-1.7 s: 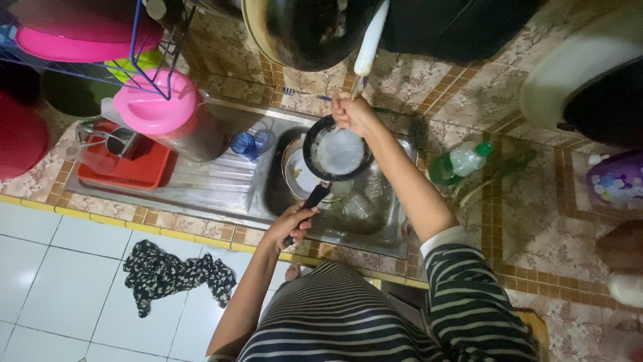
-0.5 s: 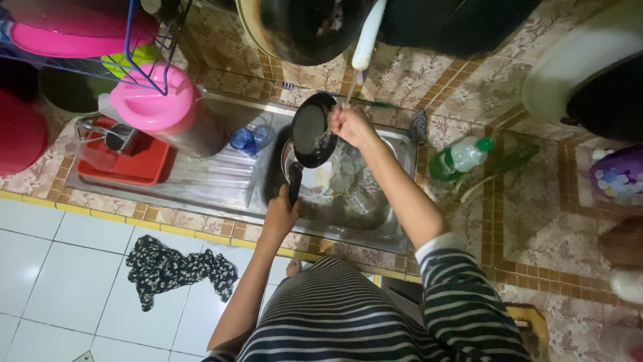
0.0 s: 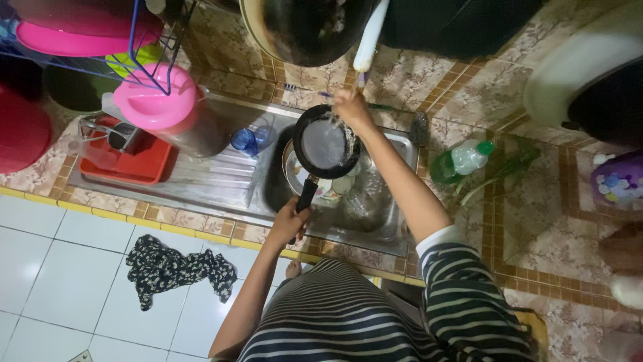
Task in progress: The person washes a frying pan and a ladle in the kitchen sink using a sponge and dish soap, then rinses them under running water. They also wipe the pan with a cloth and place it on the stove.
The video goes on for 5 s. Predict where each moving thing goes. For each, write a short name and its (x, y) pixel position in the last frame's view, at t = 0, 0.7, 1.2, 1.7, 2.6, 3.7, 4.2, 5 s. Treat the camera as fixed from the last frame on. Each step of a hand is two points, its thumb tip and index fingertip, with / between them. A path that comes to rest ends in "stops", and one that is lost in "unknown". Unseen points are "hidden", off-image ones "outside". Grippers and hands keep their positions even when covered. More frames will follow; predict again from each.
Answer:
small black frying pan: (327, 142) (334, 149) (319, 137) (331, 139) (327, 146) (304, 132) (308, 132) (300, 135)
left hand: (312, 209)/(308, 207) (320, 212)/(313, 212) (313, 206)/(308, 204) (320, 206)/(313, 206) (300, 207)/(293, 196) (294, 205)/(284, 204) (289, 206)/(278, 197) (274, 208)/(265, 204)
right hand: (337, 104)/(340, 108) (318, 137)/(324, 129) (339, 135)/(331, 124) (318, 121)/(316, 117) (330, 121)/(335, 118) (365, 70)/(353, 84) (349, 71)/(360, 82) (352, 160)/(349, 163)

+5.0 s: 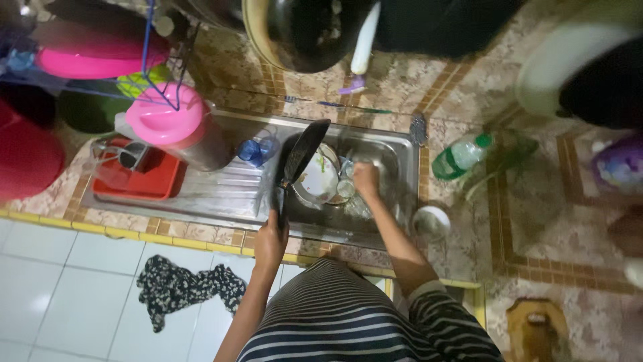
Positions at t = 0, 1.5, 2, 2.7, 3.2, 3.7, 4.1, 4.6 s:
small black frying pan: (306, 150) outside outside outside outside outside outside outside
left hand: (286, 221)/(277, 218) (466, 356)/(465, 349) outside outside outside outside outside outside
right hand: (357, 170)/(354, 173) outside outside outside outside outside outside outside

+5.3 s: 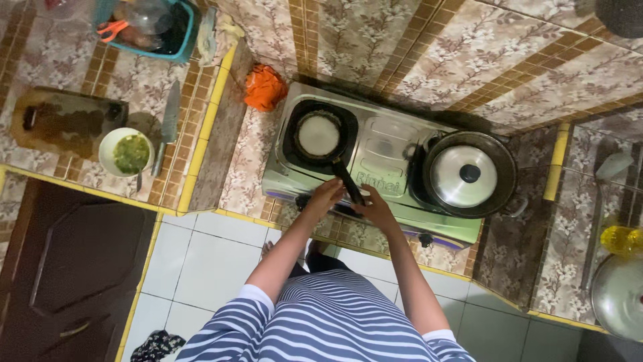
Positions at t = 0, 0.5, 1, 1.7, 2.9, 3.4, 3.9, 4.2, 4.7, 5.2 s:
small black frying pan: (318, 135) (332, 148) stops
left hand: (340, 180)/(345, 178) (279, 214)/(276, 207) (221, 278)/(220, 272) (204, 273)/(206, 265) outside outside outside outside outside outside
right hand: (352, 207)/(361, 185) (323, 202)/(322, 198) (296, 195)/(304, 199) (288, 204)/(293, 203) outside outside outside outside outside outside

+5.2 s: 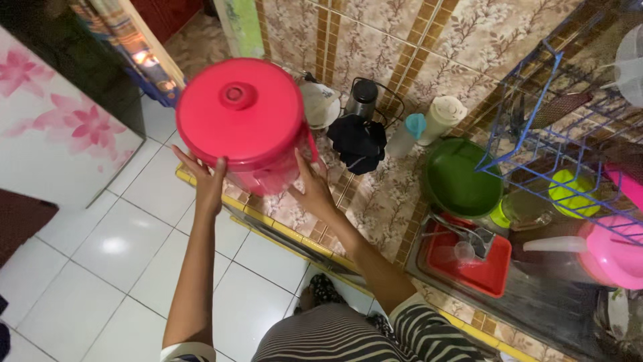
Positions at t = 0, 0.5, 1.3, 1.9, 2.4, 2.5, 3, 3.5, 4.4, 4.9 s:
red lidded bucket: (246, 123) (221, 103) (245, 181) hidden hidden hidden hidden hidden hidden hidden
black cloth: (357, 142) (346, 146) (373, 333) outside outside outside outside hidden hidden hidden
left hand: (224, 159)/(180, 146) (214, 133)/(170, 123) (410, 299)/(408, 291) outside outside outside outside outside unknown
right hand: (289, 188)/(300, 151) (351, 166)/(355, 157) outside/(423, 343) outside outside outside outside unknown

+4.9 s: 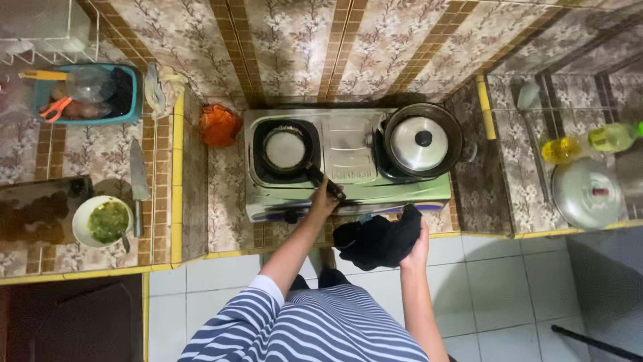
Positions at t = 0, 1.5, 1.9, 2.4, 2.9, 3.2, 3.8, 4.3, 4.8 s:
small black frying pan: (286, 148) (356, 140) (356, 149) (354, 151) (331, 149) (297, 137) (286, 142) stops
black cloth: (380, 240) (359, 210) (393, 170) (375, 192) (364, 198) (354, 204) (382, 208) stops
left hand: (327, 168)/(333, 176) (337, 227)/(330, 222) (334, 232)/(328, 227) (330, 235)/(323, 232) (319, 228)/(312, 222) (315, 196)/(314, 206) (322, 174)/(324, 180) (317, 169)/(325, 172) (319, 166)/(331, 171)
right hand: (424, 217)/(411, 211) (354, 181)/(350, 168) (360, 154)/(357, 140) (351, 164)/(346, 153) (338, 188)/(330, 181) (365, 185)/(366, 174) (388, 197)/(392, 186) stops

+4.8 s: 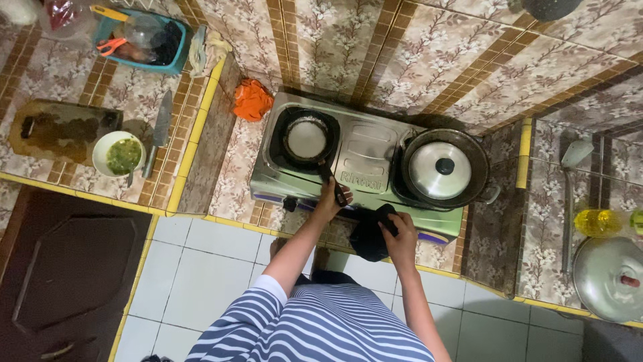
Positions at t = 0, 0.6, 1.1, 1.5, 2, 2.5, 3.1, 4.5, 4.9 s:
black cloth: (373, 234) (337, 235) (255, 275) (222, 316) outside outside outside hidden hidden
left hand: (331, 173)/(342, 182) (295, 207)/(291, 210) (239, 273)/(247, 260) outside/(168, 352) outside outside outside outside outside
right hand: (382, 225)/(390, 215) (339, 221)/(349, 207) (257, 255)/(255, 240) (226, 295)/(238, 275) outside outside outside outside outside

